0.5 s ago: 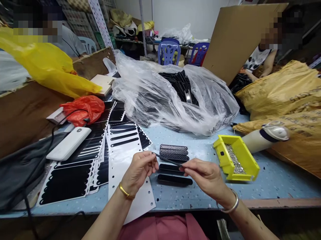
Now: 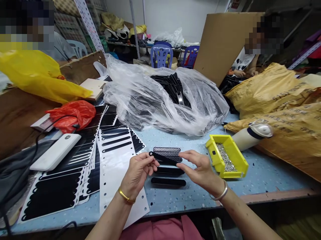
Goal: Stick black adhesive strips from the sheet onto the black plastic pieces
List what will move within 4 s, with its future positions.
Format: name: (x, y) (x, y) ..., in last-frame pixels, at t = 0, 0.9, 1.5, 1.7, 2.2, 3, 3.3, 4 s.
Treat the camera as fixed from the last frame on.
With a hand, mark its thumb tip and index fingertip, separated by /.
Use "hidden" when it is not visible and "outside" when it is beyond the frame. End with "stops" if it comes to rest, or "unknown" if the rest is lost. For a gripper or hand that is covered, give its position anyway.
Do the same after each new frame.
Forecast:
black adhesive strip: (165, 158) (168, 156) (168, 168) (165, 166) (163, 165) stops
black oblong plastic piece: (170, 159) (167, 158) (172, 166) (166, 166) (164, 165) stops
left hand: (157, 156)/(154, 161) (156, 160)/(154, 161) (156, 171)/(158, 166) (156, 168)/(158, 165) (155, 167)/(157, 162) (156, 166)/(157, 163) (155, 166)/(156, 162) (156, 160)/(155, 163)
right hand: (179, 163)/(178, 157) (181, 159)/(181, 160) (177, 168)/(176, 167) (173, 167)/(172, 165) (171, 166)/(171, 165) (171, 166)/(173, 166) stops

